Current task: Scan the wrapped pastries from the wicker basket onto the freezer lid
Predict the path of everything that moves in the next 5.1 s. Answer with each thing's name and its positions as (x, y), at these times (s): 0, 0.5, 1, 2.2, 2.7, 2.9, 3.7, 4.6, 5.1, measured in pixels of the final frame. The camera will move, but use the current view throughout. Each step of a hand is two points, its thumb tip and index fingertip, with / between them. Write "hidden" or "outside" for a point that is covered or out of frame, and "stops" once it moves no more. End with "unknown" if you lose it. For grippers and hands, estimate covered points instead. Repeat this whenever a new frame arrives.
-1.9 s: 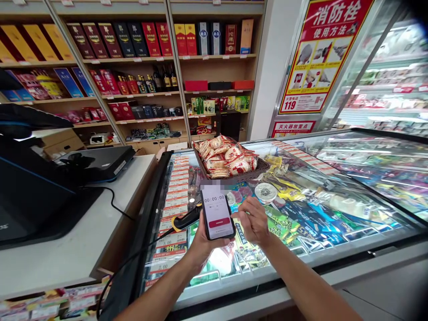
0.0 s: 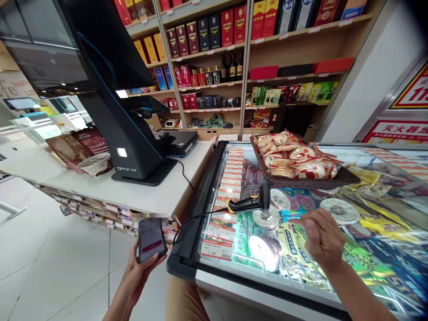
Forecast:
black smartphone: (151, 239) (161, 221) hidden hidden hidden hidden hidden hidden hidden
black and yellow barcode scanner: (253, 202) (253, 202) (253, 202) (253, 202) (283, 185) (303, 145) (274, 130) (294, 134) (308, 143)
wrapped round pastry: hidden hidden hidden hidden (339, 163) (335, 156) (332, 153) (352, 139) (375, 144)
left hand: (161, 253)/(144, 235) (172, 222)/(162, 209) unknown
right hand: (307, 222)/(292, 225) (303, 212)/(290, 218) (310, 188)/(295, 194) (315, 171)/(306, 200) (315, 171)/(322, 164) (301, 161)/(323, 144) (303, 159)/(314, 153) (342, 144)/(347, 139) (359, 141)/(360, 143)

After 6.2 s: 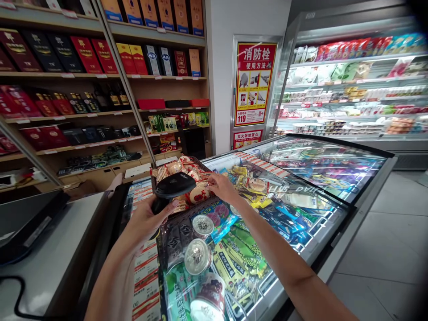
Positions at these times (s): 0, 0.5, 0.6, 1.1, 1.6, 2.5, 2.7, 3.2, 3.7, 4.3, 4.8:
black and yellow barcode scanner: (171, 190) (174, 191) (179, 191) (189, 190) (186, 189) (181, 190) (182, 190) (195, 194) (190, 191) (176, 189) (181, 190)
wrapped round pastry: (203, 189) (208, 186) (213, 182) (223, 175) (258, 179) (261, 181) stops
wrapped round pastry: hidden hidden hidden hidden hidden (214, 189) (223, 187) (233, 181) (247, 178) (258, 176) (258, 176)
wrapped round pastry: hidden hidden hidden hidden hidden hidden hidden hidden hidden (200, 190) (221, 183)
left hand: (181, 202)/(170, 210) (183, 202)/(174, 210) (189, 203)/(180, 210) (199, 203)/(190, 207) (195, 203)/(185, 207) (191, 203)/(183, 205) (191, 201)/(183, 206) (202, 209)/(194, 208) (197, 207)/(187, 209) (187, 202)/(175, 209) (190, 205)/(179, 210)
right hand: (207, 186)/(207, 182) (217, 180)/(222, 178) (222, 179)/(224, 173) (233, 174)/(232, 167) (261, 175)/(262, 174) (221, 187)/(219, 183) (228, 182)/(228, 181) (232, 172)/(231, 165) unknown

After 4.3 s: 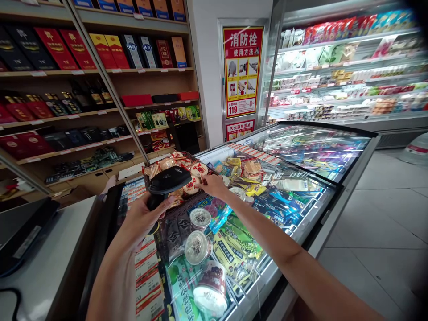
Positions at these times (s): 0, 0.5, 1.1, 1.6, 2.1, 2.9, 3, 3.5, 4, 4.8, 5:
black and yellow barcode scanner: (166, 185) (170, 186) (185, 188) (176, 187) (172, 187) (165, 186) (169, 187) (193, 189) (168, 183) (156, 184) (158, 185)
wrapped round pastry: (193, 185) (213, 175) (223, 177) (239, 167) (233, 173) hidden hidden hidden hidden hidden hidden
wrapped round pastry: hidden hidden hidden hidden (199, 175) (210, 165) (215, 165) (216, 171) (241, 162) (229, 188) (229, 188)
wrapped round pastry: hidden hidden hidden hidden hidden hidden hidden hidden hidden (179, 193) (194, 183)
left hand: (177, 197)/(167, 205) (180, 199)/(171, 206) (194, 202)/(184, 209) (184, 200)/(177, 207) unknown
right hand: (197, 181)/(203, 182) (224, 168)/(220, 170) (234, 167)/(237, 170) (244, 164)/(241, 165) (208, 178)/(205, 180) (219, 163)/(215, 160) (224, 156)/(222, 159) (224, 160)/(223, 165) (250, 160)/(249, 162) (186, 189)/(181, 188) (202, 171)/(198, 173)

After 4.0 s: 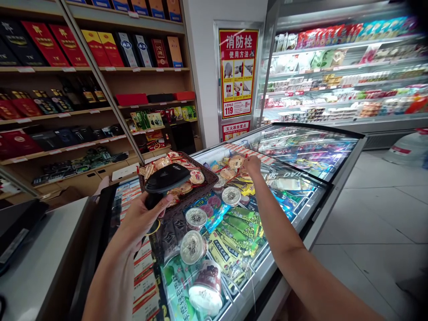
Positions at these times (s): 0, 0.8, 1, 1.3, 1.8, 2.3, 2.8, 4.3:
black and yellow barcode scanner: (164, 183) (152, 183) (153, 184) (162, 184) (172, 184) (172, 183) (150, 183) (177, 189)
wrapped round pastry: (237, 162) (224, 185) (224, 185) hidden hidden hidden hidden hidden
wrapped round pastry: hidden (174, 193) (190, 183) (203, 167) (209, 163) (227, 159) (242, 174) hidden
wrapped round pastry: hidden hidden hidden hidden hidden (197, 176) (195, 177) (208, 169)
left hand: (175, 197)/(167, 202) (163, 195)/(155, 203) (165, 196)/(157, 205) (171, 197)/(163, 205) (182, 198)/(174, 202) (182, 198)/(173, 203) (163, 196)/(151, 206) (184, 203)/(179, 202)
right hand: (246, 160)/(244, 163) (182, 189)/(177, 188) (198, 171)/(194, 173) (210, 155)/(208, 161) (217, 163)/(214, 156) (233, 161)/(231, 154) (204, 181)/(204, 175) (214, 165)/(218, 157)

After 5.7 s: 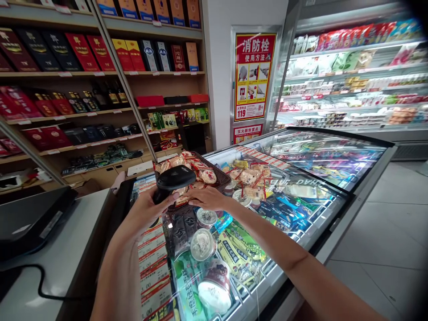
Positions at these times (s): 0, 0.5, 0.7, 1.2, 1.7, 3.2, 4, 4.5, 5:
black and yellow barcode scanner: (173, 182) (174, 181) (174, 182) (177, 183) (186, 180) (177, 180) (188, 176) (194, 178) (196, 176)
wrapped round pastry: (189, 192) (187, 191) (189, 190) (202, 178) (213, 169) (248, 178) hidden hidden hidden
wrapped round pastry: hidden hidden hidden hidden hidden (205, 177) (215, 164) stops
left hand: (183, 194)/(173, 199) (185, 194)/(176, 199) (186, 194)/(177, 198) (187, 194)/(179, 197) (194, 189)/(188, 191) (185, 190)/(178, 193) (194, 186)/(190, 187) (198, 189)/(197, 182) (201, 185)/(198, 187)
right hand: (189, 202)/(183, 197) (192, 192)/(190, 187) (188, 203)/(181, 198) (209, 172)/(209, 174) (224, 164)/(225, 166) (204, 191)/(210, 173) (220, 156)/(222, 162) (225, 154)/(225, 164) (224, 156)/(224, 162)

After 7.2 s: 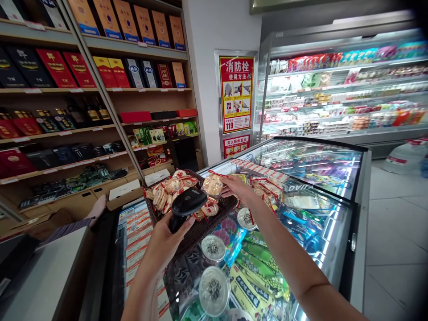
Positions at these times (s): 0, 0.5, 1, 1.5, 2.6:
black and yellow barcode scanner: (186, 206) (191, 206) (180, 202) (170, 203) (180, 205)
wrapped round pastry: (213, 185) (211, 185) (251, 172) hidden hidden
wrapped round pastry: (210, 207) (210, 207) (210, 207) (210, 207) (217, 183)
left hand: (196, 218)/(190, 220) (203, 215)/(195, 219) (191, 213)/(182, 223) (183, 216)/(171, 227) (191, 218)/(184, 221)
right hand: (219, 178)/(219, 182) (216, 180)/(220, 183) (258, 172)/(258, 165) (252, 174)/(252, 172) (223, 185)/(221, 183)

